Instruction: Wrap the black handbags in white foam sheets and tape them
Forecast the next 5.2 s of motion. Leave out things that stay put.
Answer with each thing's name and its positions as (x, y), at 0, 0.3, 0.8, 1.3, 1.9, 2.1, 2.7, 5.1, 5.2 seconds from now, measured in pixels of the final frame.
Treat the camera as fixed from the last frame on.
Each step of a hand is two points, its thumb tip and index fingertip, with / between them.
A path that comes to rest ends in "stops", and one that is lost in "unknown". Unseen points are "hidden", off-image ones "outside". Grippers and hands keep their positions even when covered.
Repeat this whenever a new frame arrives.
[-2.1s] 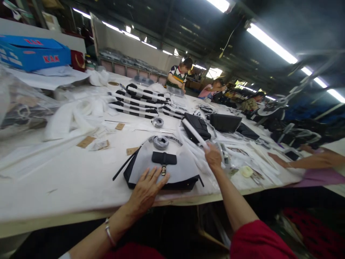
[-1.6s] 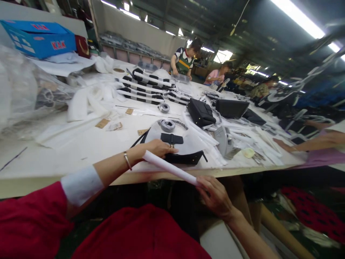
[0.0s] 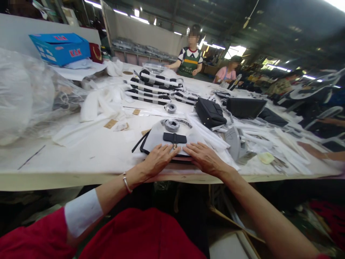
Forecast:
black handbag with white foam cover: (174, 142) (166, 141) (166, 141) (166, 141) (165, 140) (165, 139) (161, 136) hidden hidden
left hand: (167, 155)/(179, 147) (157, 153)/(167, 148) (155, 158)/(169, 153) (156, 159)/(169, 153) (161, 154)/(169, 148) (161, 152)/(171, 146) (159, 156)/(166, 142) unknown
right hand: (193, 159)/(182, 150) (185, 157)/(174, 151) (186, 158)/(175, 151) (183, 162)/(175, 153) (176, 159)/(171, 146) (180, 155)/(172, 145) (175, 149)/(167, 142) (93, 127)/(98, 127) (82, 131)/(76, 127)

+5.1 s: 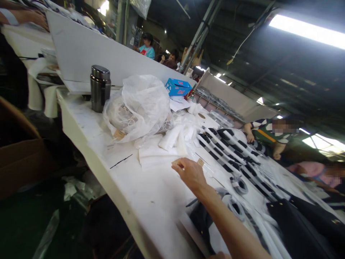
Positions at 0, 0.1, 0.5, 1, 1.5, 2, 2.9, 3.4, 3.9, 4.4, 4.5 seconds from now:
black handbag with white foam cover: hidden hidden hidden (246, 239) (249, 251) (251, 256) (250, 251) (248, 249) (252, 253) (253, 256) (254, 258)
right hand: (176, 166)/(177, 168) (165, 161)/(162, 154) (155, 162)/(154, 163) (184, 179)/(182, 175) outside outside outside/(286, 244) outside outside outside outside

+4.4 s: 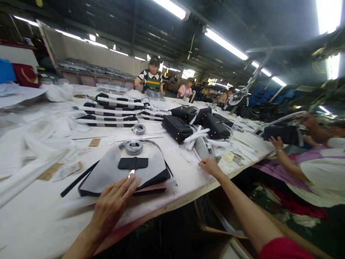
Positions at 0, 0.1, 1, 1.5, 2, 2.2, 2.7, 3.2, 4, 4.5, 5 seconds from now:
black handbag with white foam cover: (128, 169) (129, 169) (130, 170) (131, 170) (127, 159) (128, 157) (149, 161) (154, 161) (150, 164) stops
rolled white foam tube: (116, 198) (116, 198) (116, 198) (116, 198) (130, 170) (130, 165) (145, 184) stops
thin translucent foam band: (189, 158) (189, 158) (179, 168) (177, 166) (171, 182) (168, 191) (167, 204) (166, 201) (167, 146) (166, 146) (172, 141)
left hand: (125, 191)/(138, 181) (125, 191)/(138, 181) (126, 191)/(141, 180) (126, 191)/(139, 181) (119, 176)/(126, 162) (124, 171)/(127, 157) (152, 178)/(160, 171) (159, 180)/(165, 172) (157, 181)/(162, 173) stops
right hand: (199, 164)/(200, 168) (197, 165)/(199, 169) (192, 194)/(182, 186) (187, 185)/(186, 186) unknown

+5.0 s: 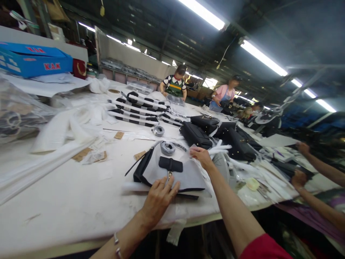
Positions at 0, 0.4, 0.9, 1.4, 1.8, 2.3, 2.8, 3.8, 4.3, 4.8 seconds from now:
thin translucent foam band: (191, 150) (190, 168) (188, 174) (188, 177) (188, 176) (186, 179) (186, 177) (187, 178) (189, 180) (186, 177)
left hand: (172, 190)/(179, 183) (171, 190)/(179, 184) (171, 190)/(179, 183) (172, 196)/(179, 186) (185, 183)/(181, 184) (184, 183)/(183, 184) (184, 187)/(185, 185) (185, 186)/(185, 184) (184, 184)/(184, 181) (182, 182)/(184, 178)
right hand: (189, 150)/(189, 150) (188, 175)/(185, 176) (191, 182)/(189, 185) (190, 192)/(185, 192) (190, 197)/(183, 192) (187, 166)/(186, 171) (187, 161)/(182, 157) (188, 169)/(180, 166) (189, 171)/(184, 171) (193, 186)/(189, 187)

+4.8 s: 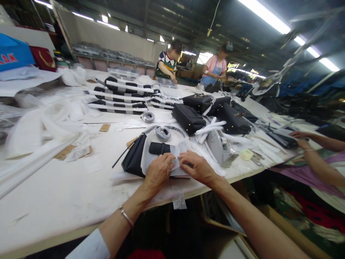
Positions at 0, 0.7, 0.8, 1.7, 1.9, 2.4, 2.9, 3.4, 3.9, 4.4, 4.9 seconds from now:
left hand: (172, 163)/(175, 159) (181, 176)/(181, 168) (180, 177)/(182, 169) (174, 175)/(178, 173) (175, 174)/(177, 173) (176, 172)/(178, 172) (173, 176)/(180, 172) (177, 173)/(178, 172) stops
right hand: (183, 166)/(180, 167) (183, 175)/(178, 170) (183, 175)/(178, 170) (189, 204)/(185, 195) (186, 208)/(178, 198) (184, 199)/(178, 202) (185, 176)/(178, 178) (178, 152)/(178, 157) (173, 150)/(173, 144) (171, 152)/(174, 146) (186, 150)/(181, 146)

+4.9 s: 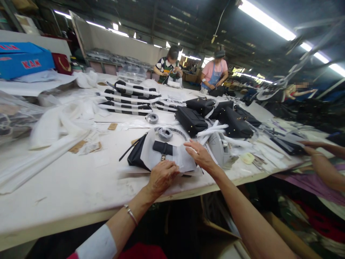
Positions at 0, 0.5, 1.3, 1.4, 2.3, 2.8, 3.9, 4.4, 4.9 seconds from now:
left hand: (179, 171)/(178, 170) (176, 169)/(176, 173) (178, 173)/(179, 170) (178, 173)/(179, 170) (176, 169)/(173, 174) (174, 166)/(173, 171) (175, 174)/(179, 173) stops
right hand: (186, 150)/(183, 146) (183, 177)/(179, 178) (187, 187)/(178, 189) (187, 180)/(177, 181) (181, 164)/(184, 171) (178, 163)/(180, 164) (179, 164)/(177, 166) (221, 144)/(217, 144) (231, 147)/(233, 153)

